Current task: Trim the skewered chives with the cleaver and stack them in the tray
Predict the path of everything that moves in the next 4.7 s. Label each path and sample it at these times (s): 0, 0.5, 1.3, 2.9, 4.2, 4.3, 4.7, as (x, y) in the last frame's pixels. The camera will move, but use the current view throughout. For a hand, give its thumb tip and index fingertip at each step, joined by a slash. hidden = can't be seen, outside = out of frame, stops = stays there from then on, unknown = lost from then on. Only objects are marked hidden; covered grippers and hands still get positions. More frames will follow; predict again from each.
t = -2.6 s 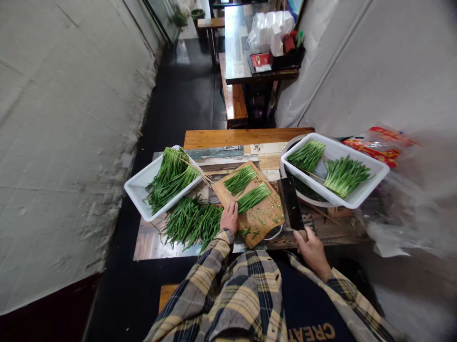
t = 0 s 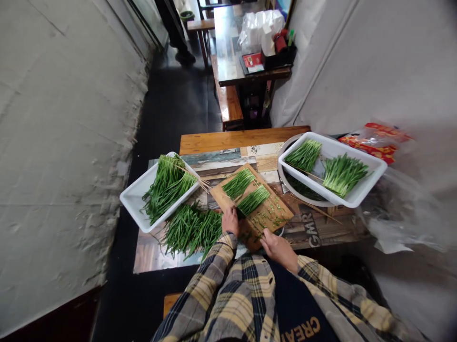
dark steel cleaver: (249, 224) (249, 224) (294, 216) (302, 218) hidden hidden (279, 215)
skewered bunch of chives: (253, 200) (253, 200) (255, 194) (300, 150) (303, 152) (303, 157) (303, 157)
left hand: (241, 218)/(236, 210) (244, 223)/(245, 220) (257, 195)/(256, 187) (320, 133)/(317, 134) (322, 134)/(316, 123) (310, 133)/(301, 125) (201, 206)/(202, 205)
right hand: (263, 241)/(263, 238) (260, 235)/(259, 227) (310, 247)/(304, 241) (314, 233)/(307, 227) unknown

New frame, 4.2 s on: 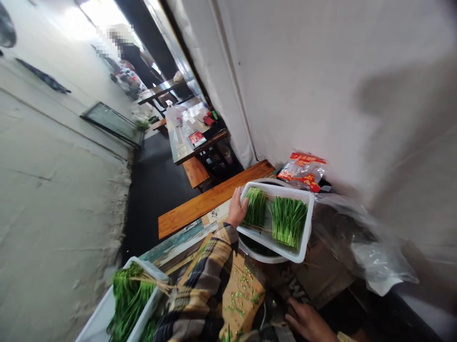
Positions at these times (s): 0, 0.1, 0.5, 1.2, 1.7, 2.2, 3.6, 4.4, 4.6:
dark steel cleaver: hidden hidden (248, 303) (234, 328) (236, 323) (234, 322) (260, 291) (244, 279) (244, 278)
skewered bunch of chives: hidden hidden hidden hidden (114, 328) (118, 333) (224, 293) (208, 313) (210, 312)
left hand: (247, 199)/(241, 189) (231, 209)/(226, 199) outside/(153, 336) outside/(119, 341) (131, 301)/(134, 295) (142, 307)/(142, 304) (228, 279)/(228, 266) (244, 291)/(233, 269) (245, 291)/(233, 269)

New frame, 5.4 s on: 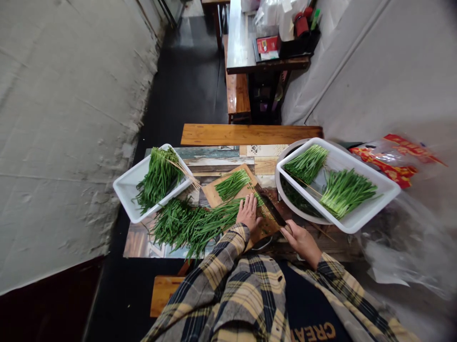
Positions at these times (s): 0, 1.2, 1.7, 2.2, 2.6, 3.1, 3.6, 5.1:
dark steel cleaver: (269, 208) (268, 207) (268, 207) (268, 208) (268, 208) (266, 207) (270, 210) (263, 215)
right hand: (284, 230)/(283, 228) (283, 230)/(282, 228) (283, 231)/(282, 228) (283, 230)/(283, 227) (280, 232)/(281, 230) (277, 228)/(279, 225) (284, 233)/(286, 231) (275, 243)/(276, 237)

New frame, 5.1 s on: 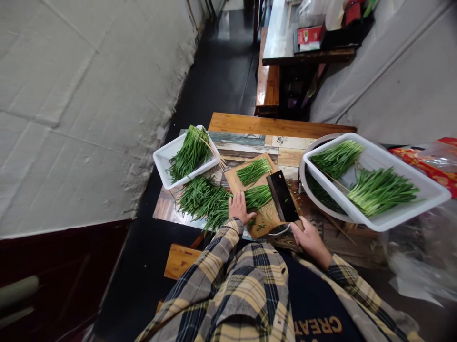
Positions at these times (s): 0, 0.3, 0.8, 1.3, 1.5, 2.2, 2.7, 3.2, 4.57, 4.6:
dark steel cleaver: (282, 198) (274, 203) (278, 205) (277, 204) (287, 197) (301, 193) (299, 193) (275, 201) (257, 206) (257, 206)
skewered bunch of chives: (248, 200) (249, 201) (248, 201) (248, 202) (254, 198) (259, 194) (260, 194) (252, 199) stops
left hand: (255, 211)/(243, 192) (251, 211)/(247, 196) (256, 212)/(258, 204) (245, 213)/(240, 198) (255, 211)/(247, 192) (251, 206)/(250, 191) (254, 206)/(251, 190) (246, 214)/(236, 197) (227, 208)/(227, 192) (228, 208)/(227, 192)
right hand: (292, 224)/(292, 221) (286, 230)/(288, 228) (289, 230)/(290, 231) (289, 231)/(289, 230) (294, 227)/(295, 225) (305, 222)/(305, 223) (305, 222)/(305, 221) (287, 230)/(288, 229) (269, 230)/(271, 228) (269, 230)/(271, 228)

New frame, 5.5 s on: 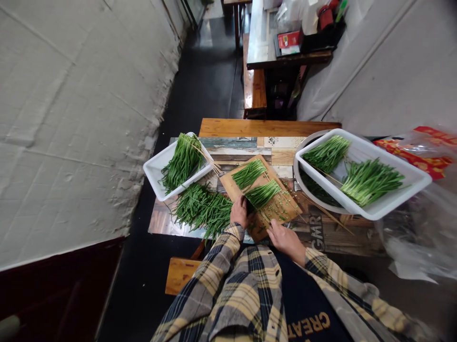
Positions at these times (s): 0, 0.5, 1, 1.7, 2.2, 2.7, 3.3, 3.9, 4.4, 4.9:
dark steel cleaver: (257, 214) (253, 211) (252, 210) (254, 210) (253, 209) (255, 212) (304, 204) (328, 202) outside outside
skewered bunch of chives: (262, 195) (262, 195) (262, 195) (262, 195) (262, 195) (262, 195) (265, 186) (267, 196) (299, 154) (333, 146)
right hand: (270, 230)/(271, 227) (268, 230)/(270, 231) (268, 231)/(270, 231) (268, 231)/(270, 230) (267, 228)/(268, 223) (273, 231)/(273, 229) (321, 239)/(316, 230) (342, 234)/(333, 227) (444, 244)/(426, 246) (435, 247)/(421, 252)

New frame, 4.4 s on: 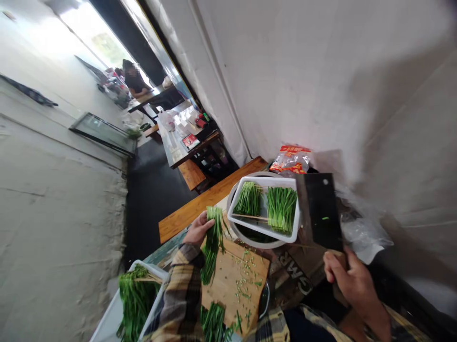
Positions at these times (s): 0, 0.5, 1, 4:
dark steel cleaver: (320, 213) (331, 214) (319, 208) (300, 189)
skewered bunch of chives: (213, 241) (250, 197) (251, 197) (244, 209)
left hand: (216, 220)/(218, 211) (247, 187)/(243, 179) (252, 195)/(246, 185) (224, 219)/(225, 217)
right hand: (325, 255)/(326, 259) (333, 252)/(336, 261) (321, 245)/(324, 250) (307, 229)/(303, 224)

